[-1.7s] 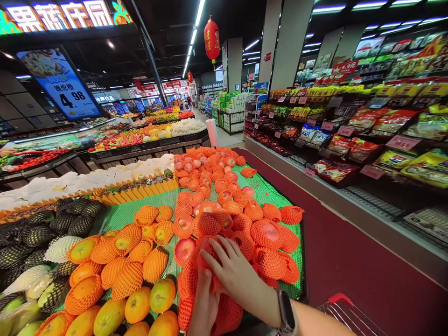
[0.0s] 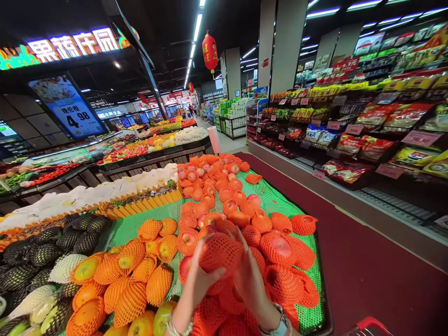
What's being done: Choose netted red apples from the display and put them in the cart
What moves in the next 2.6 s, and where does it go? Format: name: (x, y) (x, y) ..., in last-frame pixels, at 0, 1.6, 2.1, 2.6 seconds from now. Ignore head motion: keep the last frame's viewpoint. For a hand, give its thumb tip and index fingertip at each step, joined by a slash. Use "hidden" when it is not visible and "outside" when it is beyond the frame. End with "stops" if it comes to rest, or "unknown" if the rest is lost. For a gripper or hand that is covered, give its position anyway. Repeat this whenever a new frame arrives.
left hand: (224, 263)/(212, 234) (168, 271)/(166, 272) (165, 276)/(163, 269) (220, 285)/(224, 270)

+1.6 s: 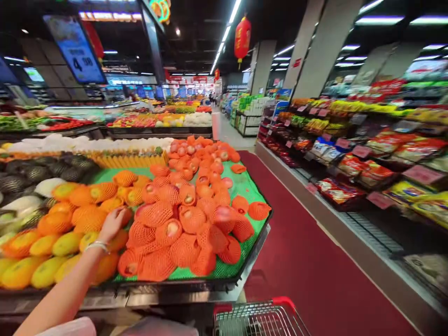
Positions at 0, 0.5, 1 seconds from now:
left hand: (124, 207)/(125, 210) (115, 202)/(118, 202) (143, 206)/(150, 197)

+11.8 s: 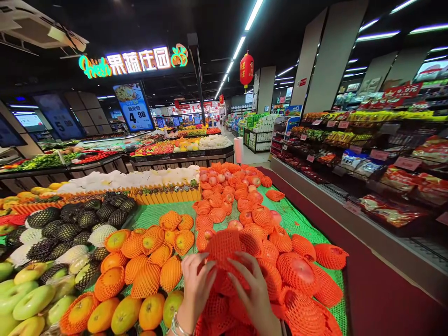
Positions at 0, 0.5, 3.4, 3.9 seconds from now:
empty orange foam net: (225, 250) (224, 266) (232, 281) (233, 283)
left hand: (209, 267)/(215, 263) (210, 283)/(218, 277) unknown
right hand: (233, 274)/(226, 261) (222, 273)/(225, 263) (243, 278)/(252, 294) (240, 282)/(243, 305)

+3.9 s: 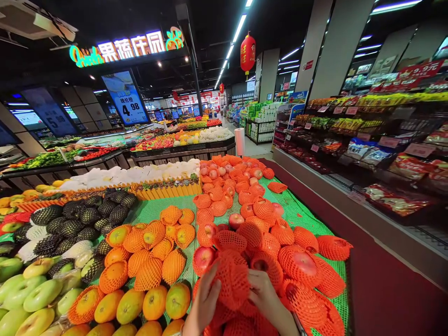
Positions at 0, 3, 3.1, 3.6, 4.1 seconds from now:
empty orange foam net: (232, 278) (268, 270) (269, 271) (269, 269) hidden
bare red-yellow apple: (223, 229) (235, 223) (231, 221) (218, 214) (210, 238)
left hand: (218, 278)/(220, 265) (240, 221)/(237, 220) (236, 220)/(234, 214) (217, 209)/(214, 206) (200, 226)/(221, 232)
right hand: (239, 278)/(242, 300) (270, 286)/(266, 278) (269, 283)/(264, 274) (268, 279)/(261, 264) unknown

